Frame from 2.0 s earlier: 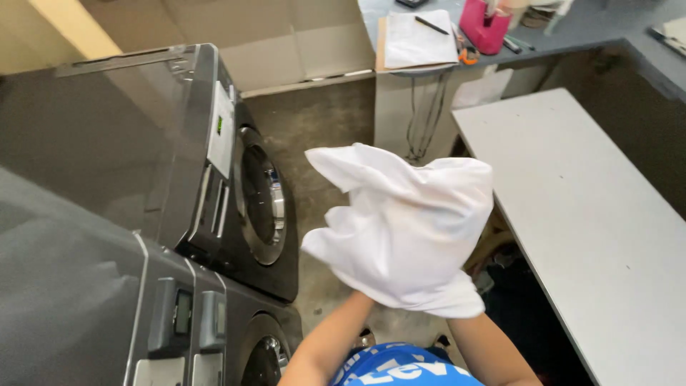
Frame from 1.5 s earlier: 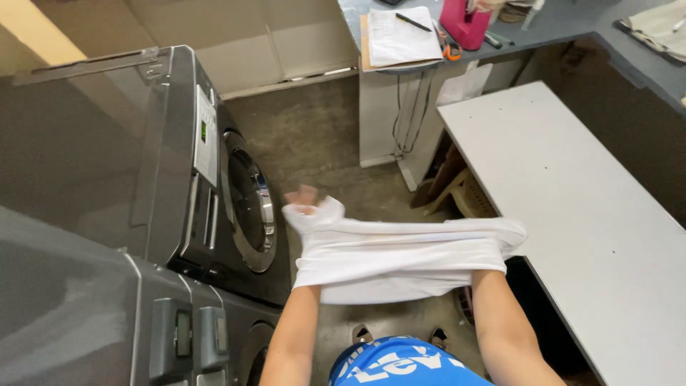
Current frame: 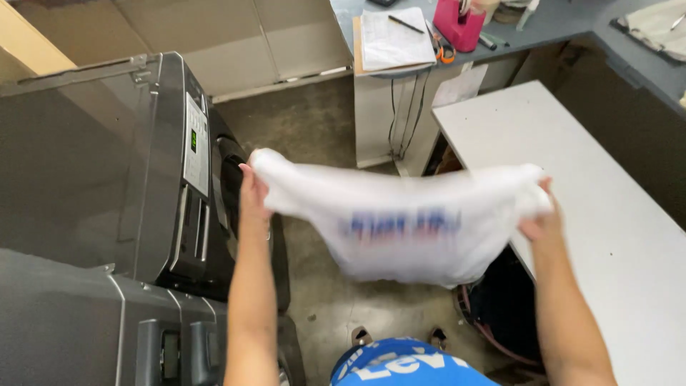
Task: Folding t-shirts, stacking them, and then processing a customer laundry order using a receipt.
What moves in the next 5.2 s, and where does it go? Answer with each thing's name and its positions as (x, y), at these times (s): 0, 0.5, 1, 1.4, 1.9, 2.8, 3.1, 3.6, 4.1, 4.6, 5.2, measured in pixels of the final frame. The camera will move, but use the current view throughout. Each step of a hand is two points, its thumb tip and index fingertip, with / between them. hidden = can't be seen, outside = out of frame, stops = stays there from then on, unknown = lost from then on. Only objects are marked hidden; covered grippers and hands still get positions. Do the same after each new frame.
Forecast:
white printed t-shirt: (399, 223) (401, 272) (406, 254) (401, 232) (402, 221) (387, 196) (355, 233) (430, 255) (565, 261) (641, 257) (660, 261)
left hand: (243, 170)/(262, 159) (327, 244)/(335, 243) (323, 235)/(336, 228) (333, 233)/(329, 224) (323, 209)/(326, 209) (294, 178)/(300, 164) (296, 165)/(297, 144) (410, 140)/(421, 128) (561, 153)/(572, 145) (593, 146)/(602, 140) (575, 199)/(579, 179)
right hand: (510, 205)/(491, 202) (472, 266)/(465, 261) (492, 240)/(480, 227) (482, 222)/(475, 212) (486, 196)/(472, 198) (488, 168)/(488, 167) (448, 297)/(416, 289) (564, 266)/(554, 263) outside outside outside

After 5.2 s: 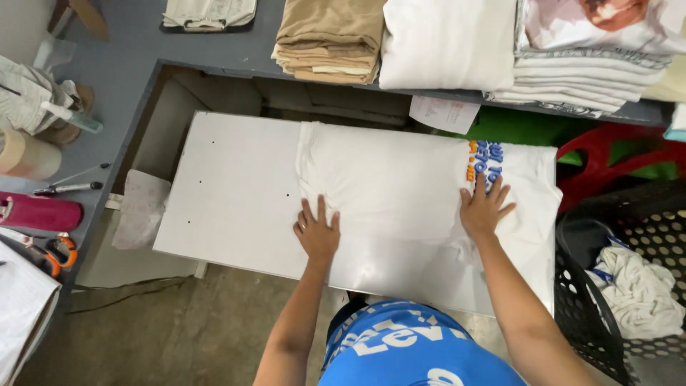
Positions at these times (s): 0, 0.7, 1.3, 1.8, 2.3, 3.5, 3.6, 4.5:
white printed t-shirt: (423, 193) (404, 183) (408, 160) (396, 184) (373, 174) (365, 168) (370, 164) (507, 213)
left hand: (337, 213)/(321, 196) (285, 212)/(279, 200) (256, 171)/(262, 168) (269, 223)/(276, 215) (249, 241)/(250, 230) (260, 239)/(259, 233) (275, 229)/(275, 224) (542, 230)/(557, 239)
right hand: (463, 191)/(482, 174) (492, 240)/(517, 246) (542, 210)/(564, 193) (479, 265)/(490, 273) (484, 233)/(489, 236) (454, 208)/(453, 208) (460, 202)/(462, 212) (602, 282)/(617, 268)

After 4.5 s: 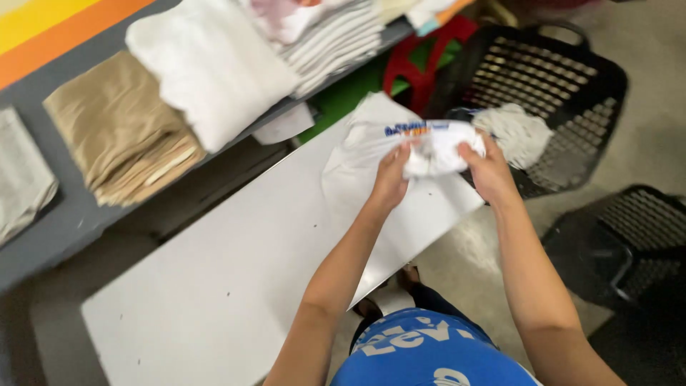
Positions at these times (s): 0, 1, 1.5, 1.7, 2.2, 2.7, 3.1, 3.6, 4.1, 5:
white printed t-shirt: (397, 150) (424, 156) (424, 156) hidden hidden hidden hidden hidden hidden hidden
left hand: (405, 145)/(419, 142) (654, 202)/(650, 183) outside outside outside outside outside outside outside outside
right hand: (462, 144)/(463, 128) (656, 209)/(660, 206) outside outside outside outside outside outside outside outside

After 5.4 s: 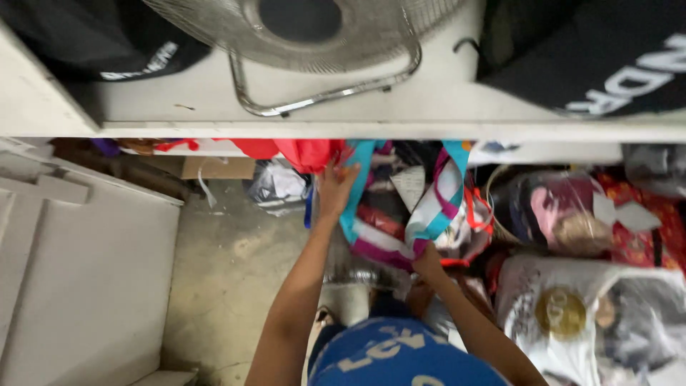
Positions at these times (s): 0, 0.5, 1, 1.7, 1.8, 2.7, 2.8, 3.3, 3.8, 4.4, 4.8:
turquoise and magenta tote bag of laundry: (399, 202) (407, 211) (415, 209) (414, 208) (417, 208) (416, 207) (413, 204) (409, 205) (406, 212) (330, 307) (249, 382)
paper receipt: (408, 187) (408, 187) (425, 226) (419, 233) (421, 233) (440, 228) (455, 237) (466, 251) (362, 362) outside outside
left hand: (354, 166)/(346, 164) (373, 195)/(360, 175) (373, 196)/(361, 178) (364, 182)/(355, 170) (374, 188)/(375, 176) (388, 209)/(384, 193) (373, 205)/(368, 186) (345, 223)/(339, 212) (344, 217)/(353, 230) (289, 383)/outside outside
right hand: (415, 257)/(422, 241) (419, 299)/(423, 276) (410, 214)/(423, 196) (402, 226)/(407, 207) (403, 224)/(412, 210) (419, 198)/(419, 198) (440, 211)/(451, 200) (446, 233)/(450, 225) (368, 268)/(366, 266) outside/(347, 384) outside/(300, 385)

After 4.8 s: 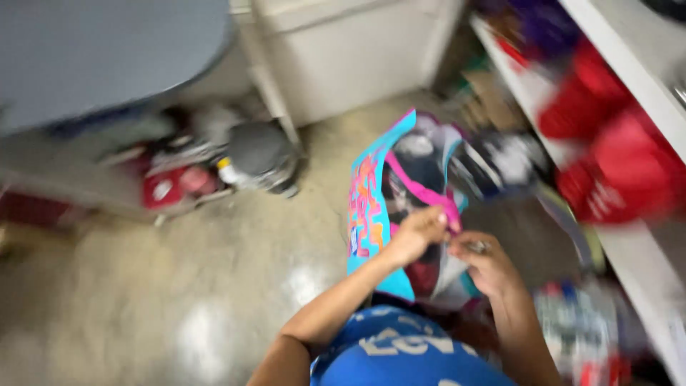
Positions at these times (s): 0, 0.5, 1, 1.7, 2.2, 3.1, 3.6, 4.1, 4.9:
turquoise and magenta tote bag of laundry: (405, 204) (345, 218) (312, 195) (333, 204) (342, 207) stops
paper receipt: (452, 270) (422, 227) (347, 183) (356, 168) (342, 116) (322, 88) (316, 85) (319, 72) (303, 13)
left hand: (445, 217)/(453, 225) (384, 190)/(390, 200) (301, 176)/(317, 189) (331, 179)/(326, 191) (333, 113)/(327, 119) (299, 85)/(298, 87) (294, 76)/(290, 78) (290, 60)/(294, 65) (272, 1)/(272, 8)
right hand: (457, 249)/(456, 246) (409, 213)/(407, 212) (333, 174)/(328, 177) (343, 163)/(343, 164) (328, 109)/(329, 114) (324, 75)/(323, 77) (320, 74)/(318, 76) (323, 61)/(321, 62) outside

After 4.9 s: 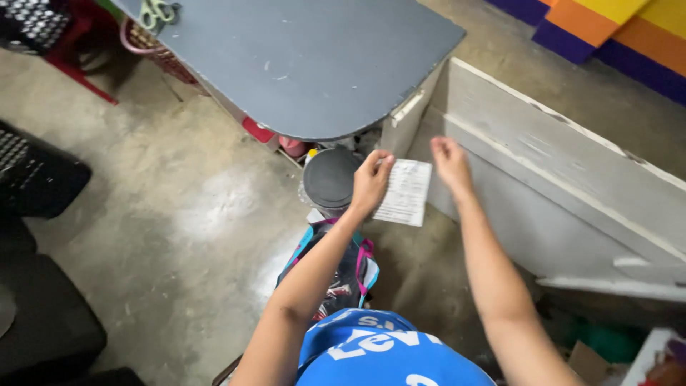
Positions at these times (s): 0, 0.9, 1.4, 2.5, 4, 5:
paper receipt: (403, 192) (402, 123) (384, 151) (314, 265) (301, 257) (338, 119)
white wooden swing gate: (557, 188) (540, 191) (537, 223) (477, 326) outside hidden
left hand: (388, 159)/(387, 160) (381, 89)/(378, 90) (365, 120)/(363, 121) (306, 243)/(308, 242) (265, 232)/(268, 227) (313, 131)/(302, 132)
right hand: (434, 142)/(435, 140) (427, 114)/(462, 72) (408, 148)/(433, 120) (392, 258)/(399, 255) (327, 269)/(324, 256) (355, 98)/(363, 84)

